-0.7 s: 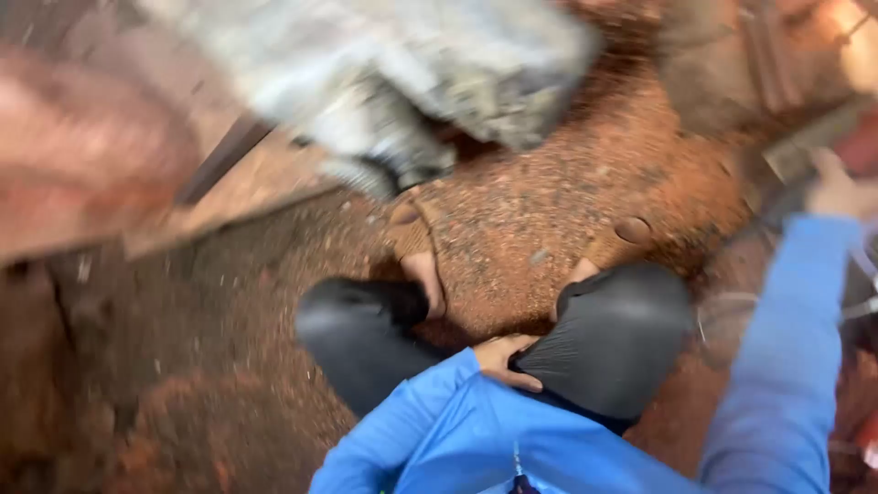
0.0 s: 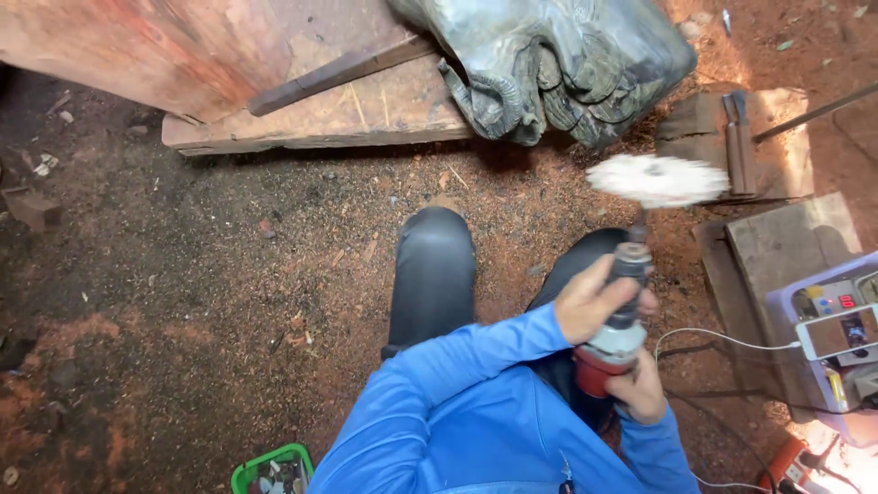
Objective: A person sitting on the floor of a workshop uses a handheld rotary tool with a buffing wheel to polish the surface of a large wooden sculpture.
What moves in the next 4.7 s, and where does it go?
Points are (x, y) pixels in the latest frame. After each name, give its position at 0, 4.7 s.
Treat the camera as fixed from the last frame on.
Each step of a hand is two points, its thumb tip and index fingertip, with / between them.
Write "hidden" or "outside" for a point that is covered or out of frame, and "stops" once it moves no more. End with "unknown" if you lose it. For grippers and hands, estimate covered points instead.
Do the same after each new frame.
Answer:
red rotary tool with buffing wheel: (615, 336) (581, 213)
left hand: (631, 287)/(643, 269) (498, 172)/(525, 154)
right hand: (608, 383)/(604, 331) (724, 350)/(697, 322)

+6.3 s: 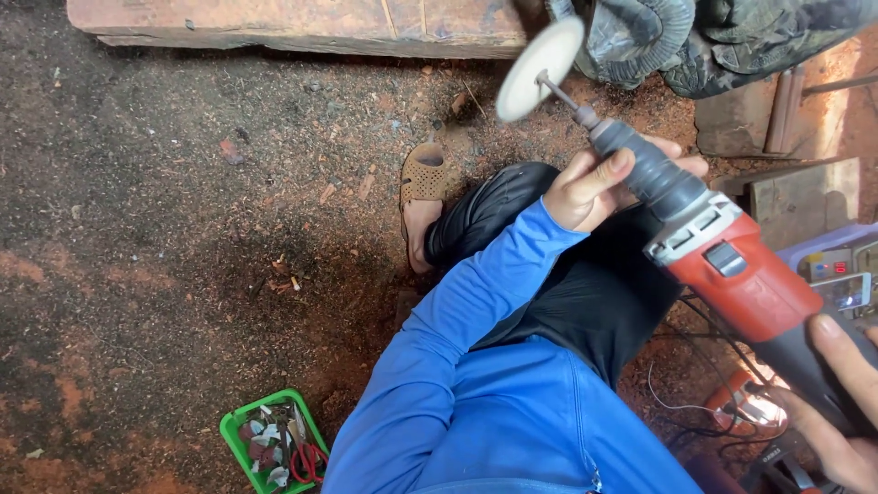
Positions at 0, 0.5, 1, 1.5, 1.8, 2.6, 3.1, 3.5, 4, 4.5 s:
red rotary tool with buffing wheel: (697, 231) (718, 259) (701, 255) (707, 270) (689, 259) (742, 246) (745, 244) (740, 243) (790, 277) (846, 177)
left hand: (629, 157)/(671, 147) (649, 181)/(700, 177) (635, 187)/(678, 178) (646, 202)/(688, 185) (640, 197)/(678, 179) (736, 178)/(750, 173) (735, 179)/(751, 171) (724, 178)/(742, 172) (765, 195)/(766, 213) (759, 118)/(786, 148)
right hand: (783, 407)/(817, 338) (785, 421)/(797, 375) (790, 417)/(799, 375) (788, 410)/(790, 403) (765, 391)/(787, 351) (752, 369)/(781, 303) (752, 365)/(790, 299) (770, 362)/(785, 296) (838, 397)/(838, 345) outside

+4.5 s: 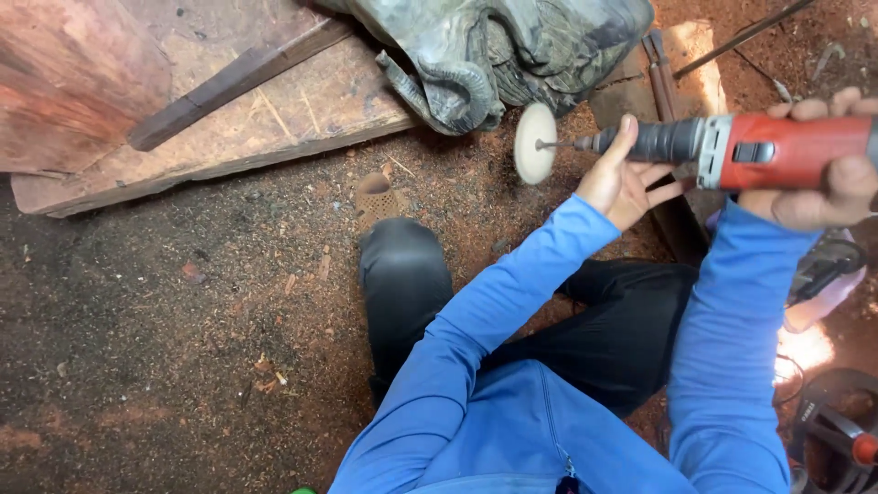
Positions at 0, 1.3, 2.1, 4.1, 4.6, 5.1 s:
red rotary tool with buffing wheel: (716, 151) (709, 92) (722, 121) (691, 119) (725, 106) (740, 68)
left hand: (625, 122)/(664, 138) (611, 89)/(655, 92) (624, 107)/(667, 111) (595, 103)/(647, 100) (619, 93)/(660, 97) (647, 76)/(673, 87)
right hand: (846, 161)/(873, 102) (826, 96)/(818, 30) (819, 153)/(837, 83) unknown

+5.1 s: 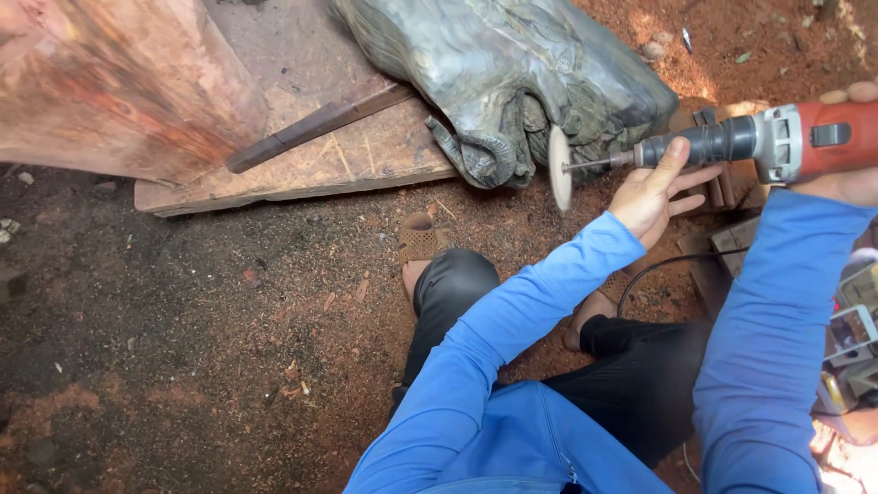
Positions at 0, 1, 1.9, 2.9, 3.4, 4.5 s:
red rotary tool with buffing wheel: (777, 143) (755, 87) (761, 72) (754, 60) (782, 70) (770, 99)
left hand: (678, 145)/(708, 155) (652, 104)/(680, 109) (659, 90)/(685, 104) (643, 89)/(686, 96) (666, 102)/(695, 107) (665, 120)/(692, 132)

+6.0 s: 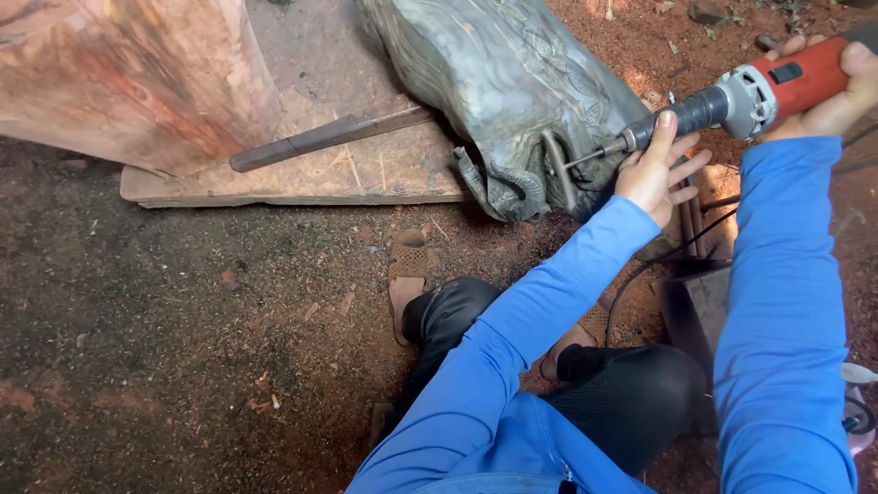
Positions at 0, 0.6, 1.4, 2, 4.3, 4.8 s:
red rotary tool with buffing wheel: (745, 100) (735, 93) (746, 95) (745, 93) (756, 101) (765, 114)
left hand: (663, 117)/(683, 128) (652, 122)/(677, 126) (657, 122)/(690, 126) (659, 119)/(683, 126) (664, 131)/(689, 130) (670, 134)/(704, 143)
right hand: (858, 55)/(830, 44) (840, 29)/(816, 17) (860, 36)/(827, 21) (854, 35)/(832, 23) unknown

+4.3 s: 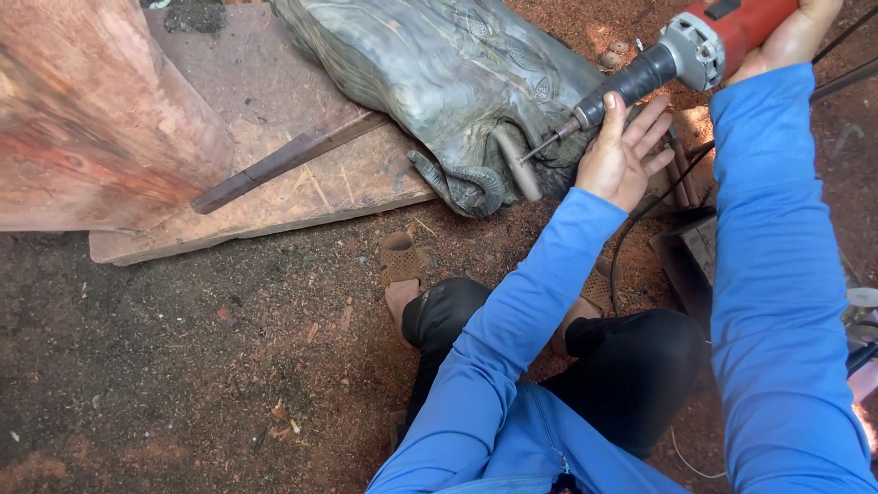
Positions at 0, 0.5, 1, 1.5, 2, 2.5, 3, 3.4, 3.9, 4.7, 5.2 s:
red rotary tool with buffing wheel: (691, 51) (707, 61) (720, 73) (714, 83) (766, 148) (672, 227) (620, 235) (616, 232) (612, 236) (701, 207) (700, 209)
left hand: (602, 102)/(635, 91) (611, 102)/(654, 102) (619, 108)/(655, 110) (616, 117)/(653, 118) (693, 178)/(686, 187) (636, 239)/(624, 228) (596, 235)/(581, 249) (593, 230)/(579, 247) (582, 241)/(570, 261) (632, 210)/(648, 214) (630, 213)/(648, 216)

